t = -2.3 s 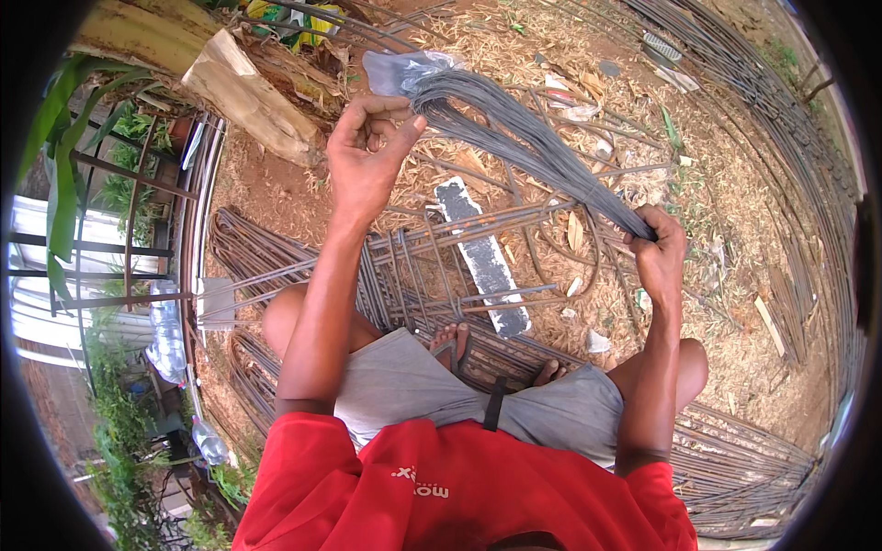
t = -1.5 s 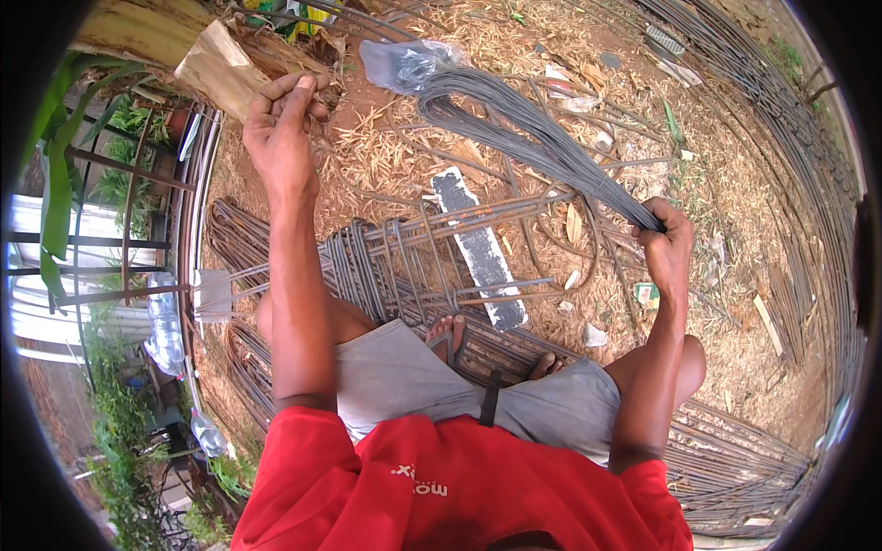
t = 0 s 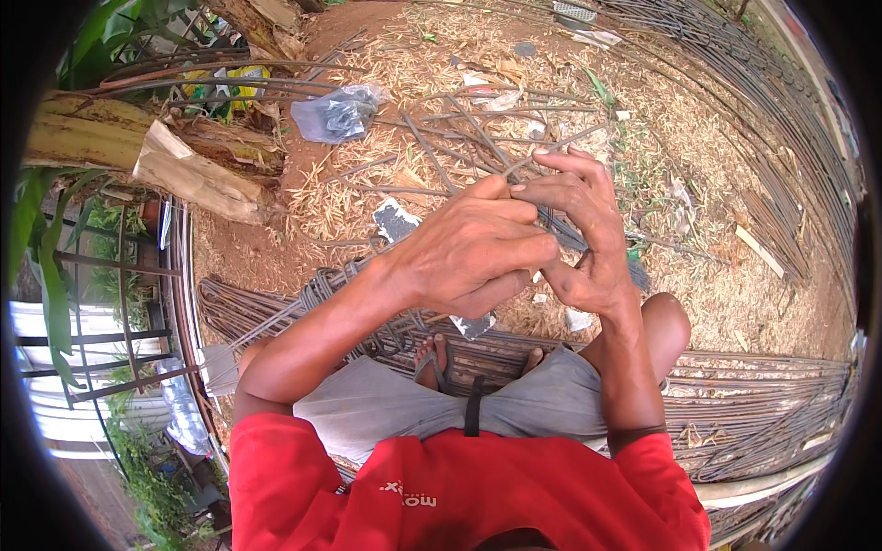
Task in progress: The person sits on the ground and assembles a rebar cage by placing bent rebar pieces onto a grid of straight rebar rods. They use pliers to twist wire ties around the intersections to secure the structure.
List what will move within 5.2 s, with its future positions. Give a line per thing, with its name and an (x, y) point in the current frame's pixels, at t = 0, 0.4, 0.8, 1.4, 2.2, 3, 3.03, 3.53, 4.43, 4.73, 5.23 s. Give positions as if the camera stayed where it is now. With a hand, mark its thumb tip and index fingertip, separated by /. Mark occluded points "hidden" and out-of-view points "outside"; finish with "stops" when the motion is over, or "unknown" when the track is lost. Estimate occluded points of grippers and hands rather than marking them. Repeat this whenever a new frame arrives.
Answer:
thin strand of tie wire: (549, 220) (519, 201) (516, 182) (518, 172) (509, 190) (436, 213) (434, 213) hidden hidden hidden hidden
rebar cage with stirrups: (379, 314) (379, 314) (379, 314) (379, 314) (379, 314) (379, 314) (379, 314) (361, 302) (362, 298) stops
left hand: (522, 275)/(533, 266) (498, 211)/(491, 195) (454, 171)/(450, 158) (453, 162)/(449, 152) (469, 192)/(469, 182) (381, 234)/(377, 223) (373, 240)/(369, 231) (373, 261)/(373, 243) (370, 244)/(374, 229) stops
right hand: (549, 235)/(530, 186) (542, 213)/(547, 200) (582, 205)/(582, 189) (596, 193)/(591, 184) (547, 201)/(543, 196) (489, 213)/(497, 210) (485, 214)/(492, 210) (469, 207)/(481, 207) (467, 184)/(484, 187) (501, 274)/(501, 260) (510, 293)/(503, 282)

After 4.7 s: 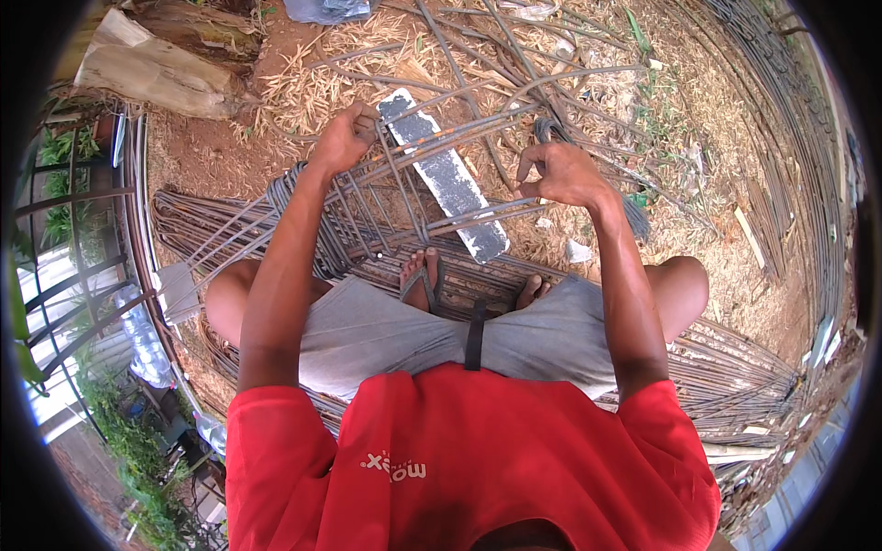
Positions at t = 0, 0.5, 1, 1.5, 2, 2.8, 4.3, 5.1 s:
rebar cage with stirrups: (365, 207) (375, 214) (357, 208) (331, 213) (274, 226) (270, 235) (299, 214) (264, 230)
left hand: (372, 134)/(377, 118) (372, 136)/(371, 119) (368, 132)/(367, 115) (383, 134)/(369, 109) (386, 138)/(373, 113) (220, 285)/(222, 296) (235, 289)/(235, 282) (225, 284)/(231, 275)
right hand: (528, 195)/(528, 180) (528, 217)/(521, 203) (521, 216)/(521, 202) (509, 181)/(517, 173) (510, 162)/(528, 170) (521, 165)/(533, 168) (525, 177)/(526, 176) (527, 168)/(529, 170)

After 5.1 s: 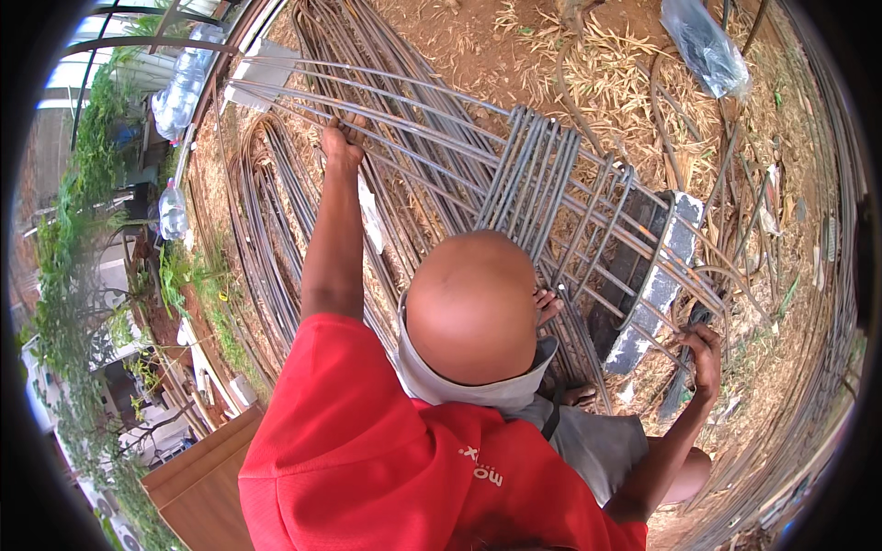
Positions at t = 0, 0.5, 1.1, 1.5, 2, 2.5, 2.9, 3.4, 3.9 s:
rebar cage with stirrups: (551, 200) (551, 199) (529, 196) (532, 194) (528, 194) (527, 191) (494, 168) (577, 212) (584, 220)
left hand: (330, 120)/(342, 117) (322, 126)/(337, 120) (307, 118)/(323, 107) (306, 113)/(321, 105) (304, 113)/(317, 105) (295, 121)/(305, 116) (308, 148)/(314, 145) (338, 75)/(335, 71) (642, 183)/(663, 157)
right hand: (687, 339)/(683, 337) (685, 339)/(681, 340) (685, 327)/(673, 338) (681, 348)/(678, 351) (665, 362)/(662, 356) (679, 352)/(671, 349) (719, 323)/(710, 331) (709, 300)/(704, 299) (711, 288)/(701, 292)

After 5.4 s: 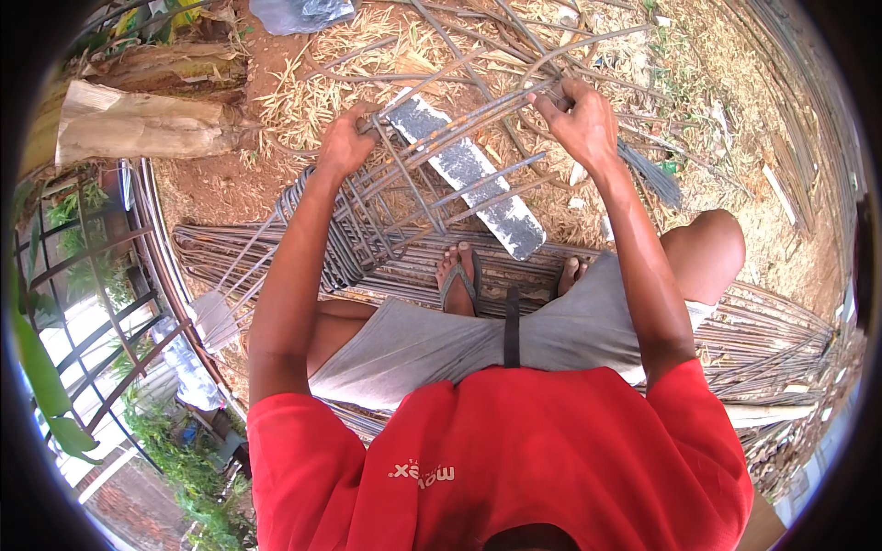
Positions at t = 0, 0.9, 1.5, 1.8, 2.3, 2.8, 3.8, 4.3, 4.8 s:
rebar cage with stirrups: (372, 207) (381, 192) (376, 184) (375, 183) (344, 196) (346, 204) (350, 223) (360, 219) (359, 213)
black and white concrete block: (464, 172) (464, 170) (456, 163) stops
left hand: (375, 134)/(375, 108) (434, 108)/(404, 101) (427, 92)/(400, 92) (436, 89)/(397, 85) (440, 227)/(414, 223) (422, 235)/(409, 215) (444, 233)/(438, 218) (443, 233)/(443, 217) (465, 234)/(446, 219)
right hand: (534, 105)/(559, 118) (499, 239)/(523, 194) (485, 229)/(510, 193) (482, 227)/(510, 190) (517, 164)/(528, 177) (514, 163)/(523, 176) (542, 168)/(550, 163) (529, 150)/(538, 141) (562, 134)/(563, 136)

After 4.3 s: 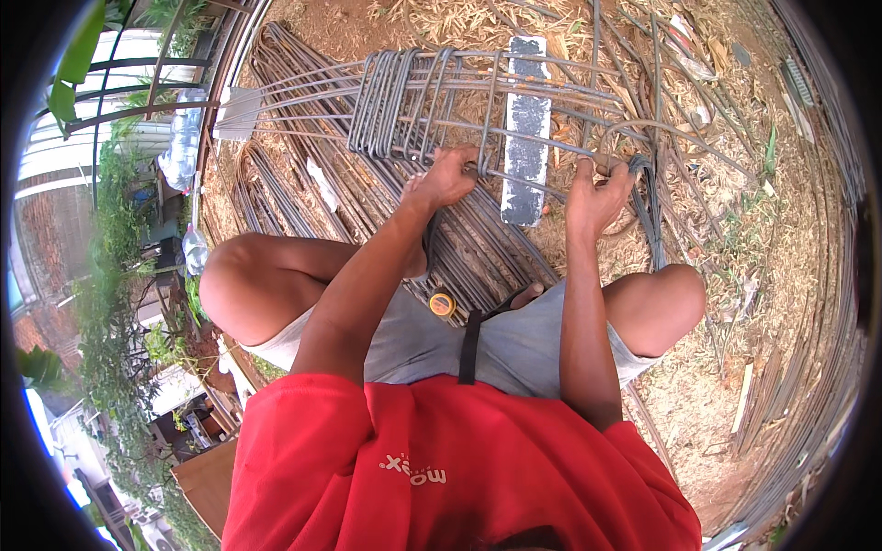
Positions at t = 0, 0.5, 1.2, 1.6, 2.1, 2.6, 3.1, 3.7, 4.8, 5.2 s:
thin strand of tie wire: hidden hidden (657, 260) (611, 273) (552, 262) (505, 203) (479, 168) (491, 192) (501, 256) (493, 175)
rebar cage with stirrups: (420, 110) (425, 104) (412, 102) (414, 105) (413, 102) (395, 100) (395, 100) (395, 100) (413, 110) (420, 103)
left hand: (471, 174)/(482, 163) (487, 186)/(483, 166) (494, 190)/(490, 175) (497, 188)/(499, 172) (498, 189)/(498, 176) (468, 188)/(492, 154) (476, 142)/(506, 142) (496, 173)/(513, 148) (487, 173)/(485, 153) (496, 165)/(492, 154)
right hand: (587, 164)/(599, 165) (621, 177)/(621, 181) (646, 242)/(643, 244) (616, 283)/(621, 278) (543, 261)/(558, 269) (523, 211)/(532, 218) (479, 181)/(483, 184) (490, 203)/(494, 197) (502, 252)/(498, 254) (491, 188)/(496, 178)

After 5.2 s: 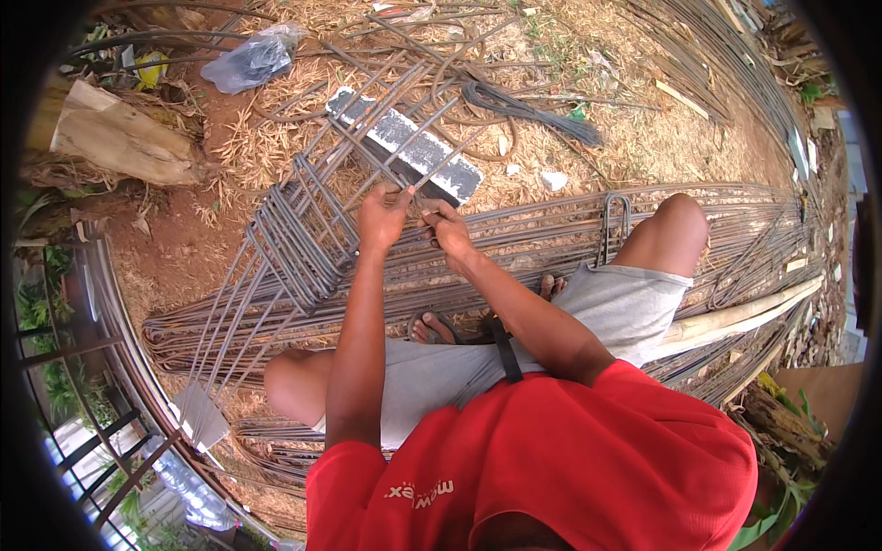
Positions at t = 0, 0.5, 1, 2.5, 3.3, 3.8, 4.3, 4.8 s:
rebar cage with stirrups: (317, 220) (317, 223) (313, 224) (316, 222) (331, 203) (324, 212) stops
left hand: (412, 189)/(399, 191) (408, 186)/(402, 170) (408, 183)/(409, 175) (401, 220)/(394, 207) (398, 202)/(392, 194) (396, 206)/(377, 197) (396, 197)/(389, 200) (389, 189)/(389, 192)
right hand: (425, 213)/(419, 206) (425, 205)/(417, 191) (421, 205)/(417, 195) (412, 204)/(414, 196) stops

